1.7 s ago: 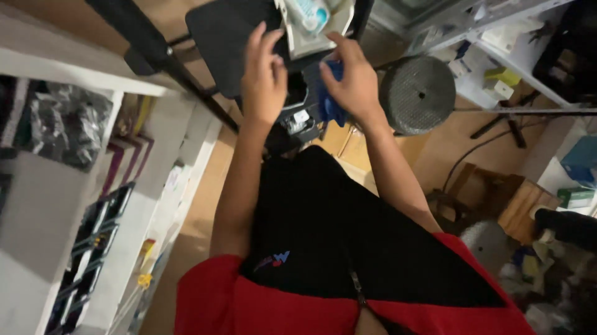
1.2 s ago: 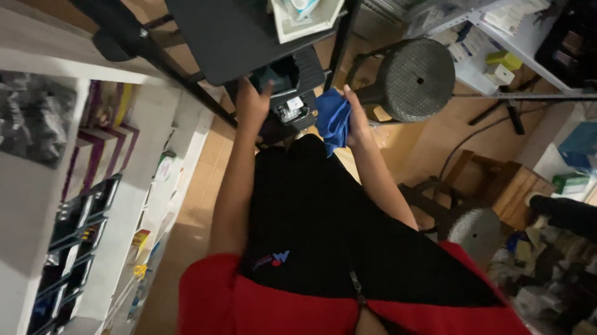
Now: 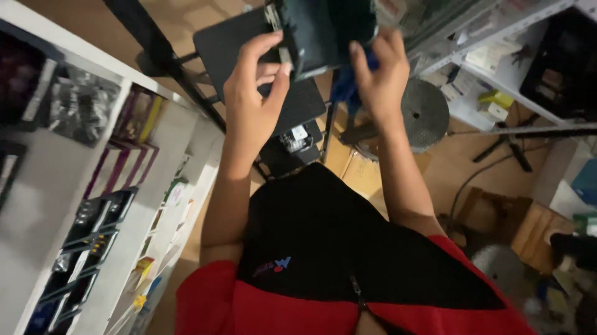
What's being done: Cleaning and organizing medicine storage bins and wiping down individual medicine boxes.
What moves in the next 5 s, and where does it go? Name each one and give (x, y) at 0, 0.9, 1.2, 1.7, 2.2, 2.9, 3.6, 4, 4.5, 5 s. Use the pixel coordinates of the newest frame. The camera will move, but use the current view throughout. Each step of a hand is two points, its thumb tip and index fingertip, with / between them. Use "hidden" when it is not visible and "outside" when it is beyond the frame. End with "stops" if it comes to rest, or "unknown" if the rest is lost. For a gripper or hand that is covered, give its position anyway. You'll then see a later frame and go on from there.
blue cloth: (347, 84) (365, 71) (359, 75) (359, 81) (354, 87) (362, 90) (354, 90) (349, 93) (358, 102) (350, 176)
dark teal storage bin: (326, 33) (339, 10) (336, 10) (337, 18) (330, 25) (337, 27) (325, 32) (321, 33) outside outside
left hand: (289, 71)/(276, 39) (280, 89)/(272, 72) (286, 88)/(278, 69) (295, 89)/(284, 66) (300, 76)/(288, 48) (302, 71)/(294, 54) (297, 79)/(289, 58) (291, 78)/(281, 59) (277, 107)/(271, 93) (299, 170)/(294, 162)
right hand: (355, 48)/(364, 49) (366, 31)/(380, 26) (362, 34)/(375, 36) (362, 42)/(375, 40) (354, 50)/(368, 47) (360, 50)/(371, 50) (351, 47)/(369, 50) (342, 48)/(361, 41) (346, 71)/(357, 53) (337, 152)/(339, 148)

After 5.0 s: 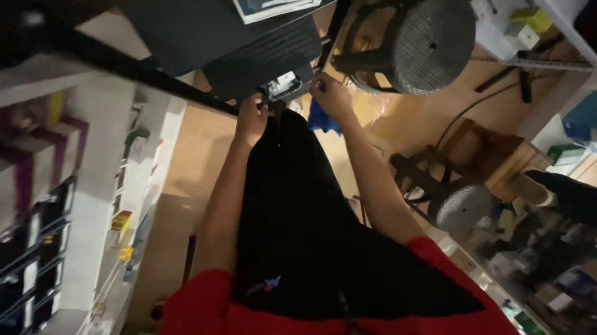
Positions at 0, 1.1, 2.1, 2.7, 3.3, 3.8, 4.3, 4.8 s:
blue cloth: (322, 118) (316, 141) (324, 95) (318, 91) (324, 80) (327, 75) (319, 74) (320, 74)
dark teal storage bin: (284, 87) (292, 75) outside outside outside outside outside outside
blue and white medicine box: hidden (301, 74) (301, 74) outside outside outside stops
left hand: (264, 104)/(260, 95) (272, 94)/(263, 86) (308, 29)/(307, 6) (295, 36)/(306, 16) outside outside outside outside
right hand: (310, 89)/(314, 83) (312, 117)/(318, 109) (305, 68)/(320, 58) (303, 58)/(315, 46) (319, 44)/(333, 38) (326, 40)/(339, 35) (304, 54)/(318, 51) (305, 57)/(320, 54)

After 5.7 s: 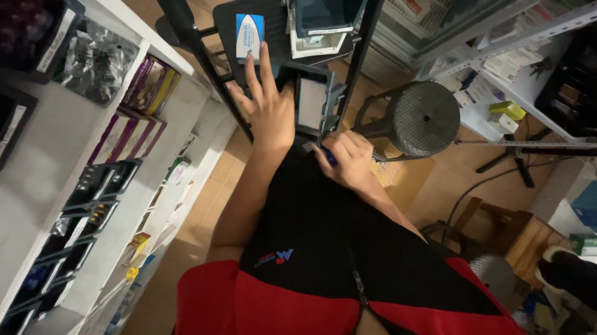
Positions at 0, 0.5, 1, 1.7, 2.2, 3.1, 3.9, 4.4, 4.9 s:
blue cloth: (329, 156) (336, 155) (338, 155) (347, 167) (347, 170) (348, 172) (342, 165) stops
dark teal storage bin: (306, 100) (306, 103) (314, 99) (330, 111) (328, 126) (328, 129) (322, 119) stops
blue and white medicine box: (311, 103) (311, 103) (311, 103) (311, 103) (311, 103) (311, 103) (326, 106) (331, 109) (289, 91)
stack of silver blister packs: (289, 100) (301, 103) (301, 102) (254, 99) (265, 97) (284, 103) (287, 115) stops
left hand: (286, 96)/(288, 93) (294, 116)/(290, 99) (299, 106)/(289, 95) (265, 113)/(260, 103) (259, 102)/(269, 95) (285, 121)/(276, 98) (334, 126)/(329, 104) (322, 137)/(331, 119) (281, 111)/(269, 92)
right hand: (317, 143)/(326, 143) (328, 142)/(335, 142) (331, 142)/(340, 140) (342, 147)/(350, 145) (343, 154)/(350, 152) (343, 156)/(349, 152) (336, 152)/(341, 148) (340, 151)/(346, 146) (338, 147)/(346, 144)

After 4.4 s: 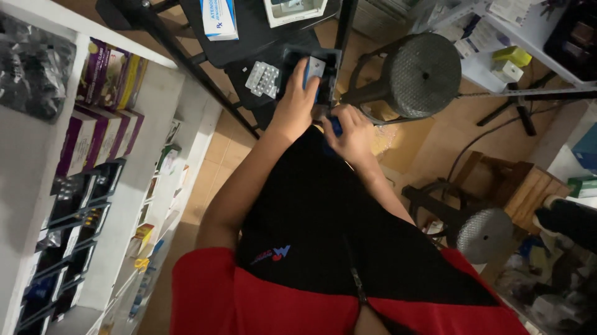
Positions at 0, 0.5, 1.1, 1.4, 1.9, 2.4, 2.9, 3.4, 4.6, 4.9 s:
blue cloth: (333, 129) (330, 132) (329, 135) (331, 131) (332, 129) (333, 127) (334, 129) (333, 131) (332, 159) (334, 167)
dark teal storage bin: (311, 79) (307, 82) (300, 90) (306, 81) (300, 76) (299, 75) (301, 75) (309, 69) (330, 110) (337, 118)
blue and white medicine box: (313, 76) (257, 60) (207, 4) (209, 9) stops
bunch of white blister strips: (295, 111) (295, 111) (295, 111) (295, 111) (311, 77) hidden hidden hidden (281, 76) (271, 81)
left hand: (307, 104)/(316, 83) (258, 78)/(241, 55) (206, 22)/(187, 5) (248, 53)/(237, 30) (301, 94)/(305, 70) (296, 105)/(304, 85) (301, 96)/(301, 95) (309, 100)/(307, 99) (277, 79)/(267, 62) (284, 98)/(284, 82)
right hand: (326, 119)/(333, 114) (325, 116)/(333, 112) (323, 120)/(329, 116) (324, 115)/(333, 113) (317, 119)/(327, 116) (319, 115)/(328, 113) (322, 117)/(330, 116) (327, 112)/(336, 109) (336, 143)/(343, 142) (341, 150)/(347, 151)

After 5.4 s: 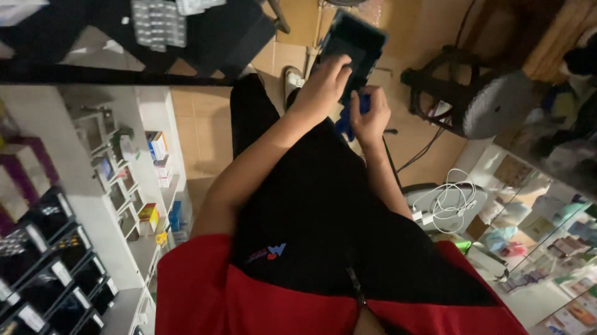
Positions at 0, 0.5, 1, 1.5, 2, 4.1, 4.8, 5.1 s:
blue cloth: (352, 114) (357, 117) (360, 109) (357, 110) (341, 107) hidden outside outside
dark teal storage bin: (351, 53) (351, 60) (361, 50) (366, 52) (329, 49) hidden outside outside
small single-pill blister piece: (298, 60) (298, 60) (334, 49) (369, 38) outside hidden hidden hidden
left hand: (349, 75)/(349, 62) (340, 79)/(337, 76) (345, 79)/(346, 76) (341, 67)/(349, 62) (203, 3)/outside unknown
right hand: (355, 95)/(362, 93) (356, 102)/(363, 100) (361, 93)/(369, 92) (362, 91)/(370, 91) (341, 87)/(350, 85) unknown

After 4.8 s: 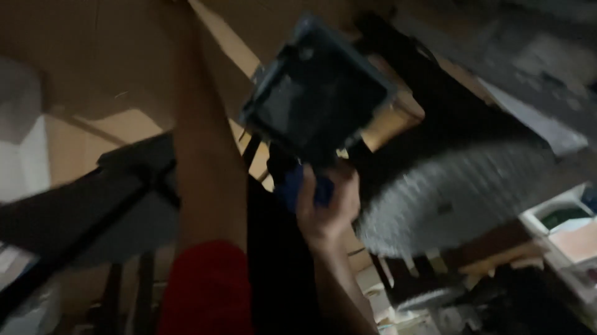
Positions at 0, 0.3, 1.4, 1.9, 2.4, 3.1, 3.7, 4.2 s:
blue cloth: (300, 188) (321, 180) (88, 212) outside outside outside outside outside
dark teal storage bin: (317, 91) (313, 111) outside hidden hidden hidden hidden hidden
right hand: (302, 169)/(321, 176) (331, 160)/(341, 159) outside/(23, 145) unknown

